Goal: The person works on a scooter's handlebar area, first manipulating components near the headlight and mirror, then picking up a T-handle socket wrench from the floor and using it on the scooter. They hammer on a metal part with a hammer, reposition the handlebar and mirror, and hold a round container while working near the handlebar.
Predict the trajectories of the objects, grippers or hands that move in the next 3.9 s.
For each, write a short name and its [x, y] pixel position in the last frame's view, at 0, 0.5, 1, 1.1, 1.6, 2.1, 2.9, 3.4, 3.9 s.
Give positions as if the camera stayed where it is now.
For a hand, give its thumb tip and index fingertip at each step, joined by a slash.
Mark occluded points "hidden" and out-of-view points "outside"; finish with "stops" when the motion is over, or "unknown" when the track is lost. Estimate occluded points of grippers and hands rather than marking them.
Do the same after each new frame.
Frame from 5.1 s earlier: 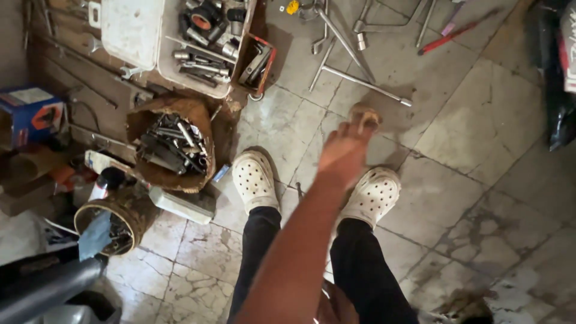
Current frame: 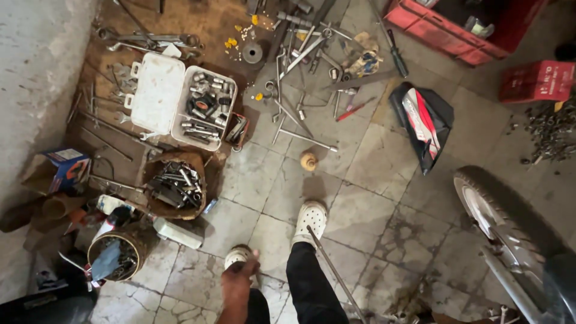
left hand: [259, 257]/[257, 266] [252, 267]/[253, 262] outside outside unknown

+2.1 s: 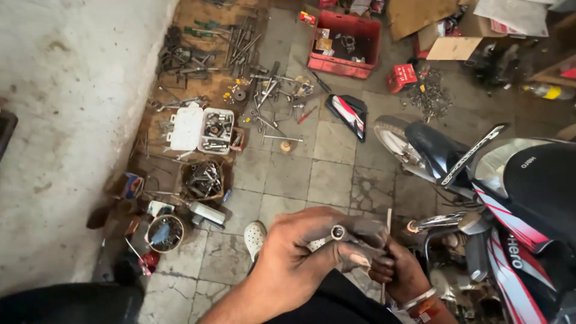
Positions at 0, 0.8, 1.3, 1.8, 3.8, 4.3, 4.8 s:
long steel T-handle socket wrench: [367, 247] [379, 234] [378, 228] [359, 222] hidden [383, 172] [471, 185]
left hand: [356, 251]/[363, 230] [369, 229]/[372, 205] [348, 199]/[359, 188] [331, 157]/[341, 167] unknown
right hand: [387, 231]/[379, 247] [401, 224]/[402, 241] [411, 235]/[414, 249] [406, 267]/[390, 269] unknown

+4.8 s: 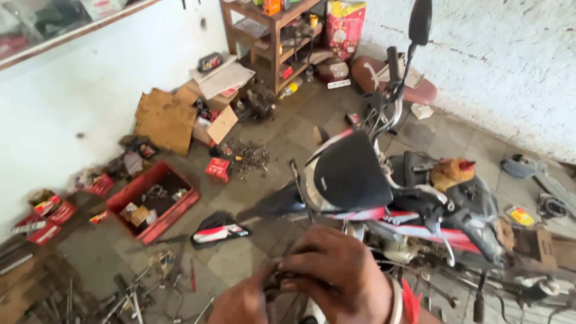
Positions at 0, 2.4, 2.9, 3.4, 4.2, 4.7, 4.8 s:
long steel T-handle socket wrench: [272, 286] [466, 98] [470, 86] [453, 41] outside outside outside
left hand: [267, 293]/[271, 258] [388, 74]/[401, 77] [387, 75]/[397, 73] [355, 50]/[351, 56] [378, 61]/[377, 61] [384, 59]/[380, 57] [383, 59]/[379, 58]

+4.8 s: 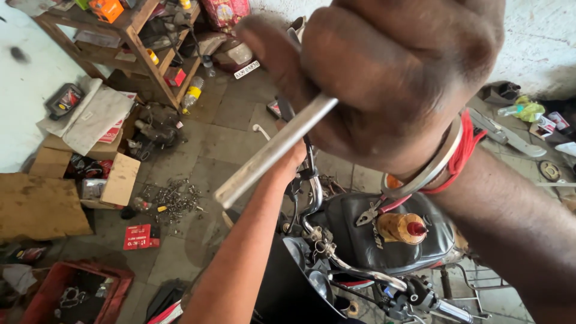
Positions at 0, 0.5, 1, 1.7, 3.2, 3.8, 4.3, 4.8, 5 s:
long steel T-handle socket wrench: [311, 115] [304, 130] [275, 116] [263, 144] [267, 109] [277, 126] [300, 140] [387, 174] [385, 201]
left hand: [301, 127]/[295, 120] [297, 127]/[289, 125] [299, 125]/[288, 124] [308, 129]/[300, 125] [296, 147]/[285, 123] [288, 149]/[283, 129] [285, 147]/[286, 137] [269, 146]/[282, 139] [281, 149]/[285, 144]
right hand: [302, 75]/[328, 67] [285, 66]/[314, 77] [286, 83]/[265, 48] [272, 101]/[276, 109] [196, 25]/[173, 36] [289, 82]/[287, 57] [525, 79]/[406, 64] [546, 200]/[509, 195] [461, 257]/[456, 256]

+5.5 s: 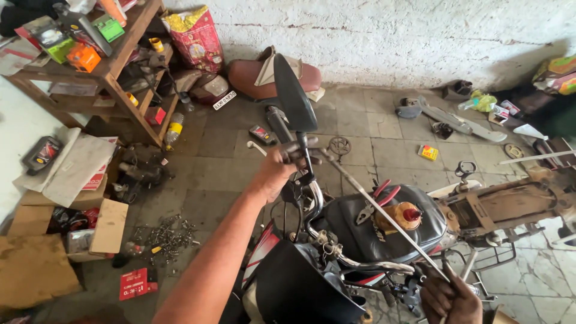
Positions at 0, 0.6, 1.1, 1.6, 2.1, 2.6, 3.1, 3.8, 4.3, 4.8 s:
long steel T-handle socket wrench: [383, 213] [415, 238] [417, 217] [411, 173] [352, 123] [344, 119] [339, 117] [347, 125] [337, 130] [302, 124]
left hand: [305, 166]/[316, 143] [313, 182]/[332, 164] [296, 165]/[315, 151] [296, 164]/[311, 154] [296, 160]/[305, 152] [296, 159]/[304, 151] [299, 158]/[300, 152] [309, 132]/[303, 131] [309, 135]/[303, 134] [311, 144]/[314, 142]
right hand: [452, 268]/[433, 271] [521, 300]/[497, 308] [553, 271]/[514, 279] [538, 184]/[540, 198] [378, 100]/[420, 95] [362, 117]/[393, 77] [343, 102]/[384, 65] [407, 58]/[403, 41] [367, 62]/[382, 58] [305, 81]/[333, 44]

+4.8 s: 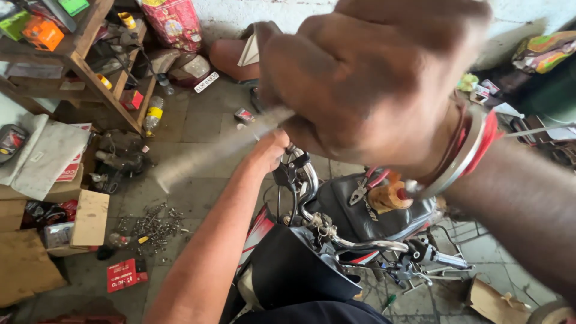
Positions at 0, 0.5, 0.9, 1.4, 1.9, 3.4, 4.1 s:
long steel T-handle socket wrench: [275, 119] [307, 110] [305, 96] [287, 73] [272, 80] [278, 67] [285, 67]
left hand: [292, 131]/[295, 128] [286, 118]/[279, 112] [293, 137]/[291, 113] [286, 117]/[282, 104] [268, 119]/[284, 100] [272, 120]/[279, 107] [283, 120]/[282, 115]
right hand: [271, 68]/[299, 21] [267, 142]/[265, 67] outside/[300, 52] [268, 110]/[270, 70] [270, 97]/[266, 62] [279, 88]/[269, 59] [270, 100]/[270, 62]

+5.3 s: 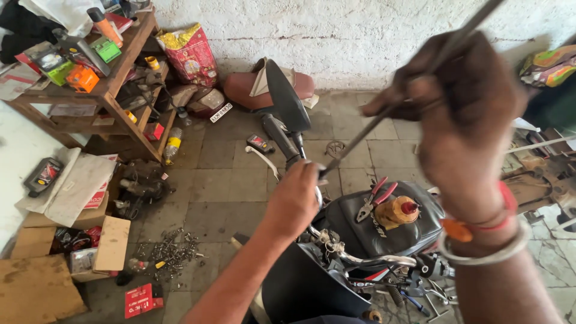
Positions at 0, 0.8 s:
long steel T-handle socket wrench: [396, 103] [359, 80]
left hand: [310, 186]/[317, 168] [308, 154]/[301, 155]
right hand: [412, 72]/[418, 68] [364, 73]/[364, 69]

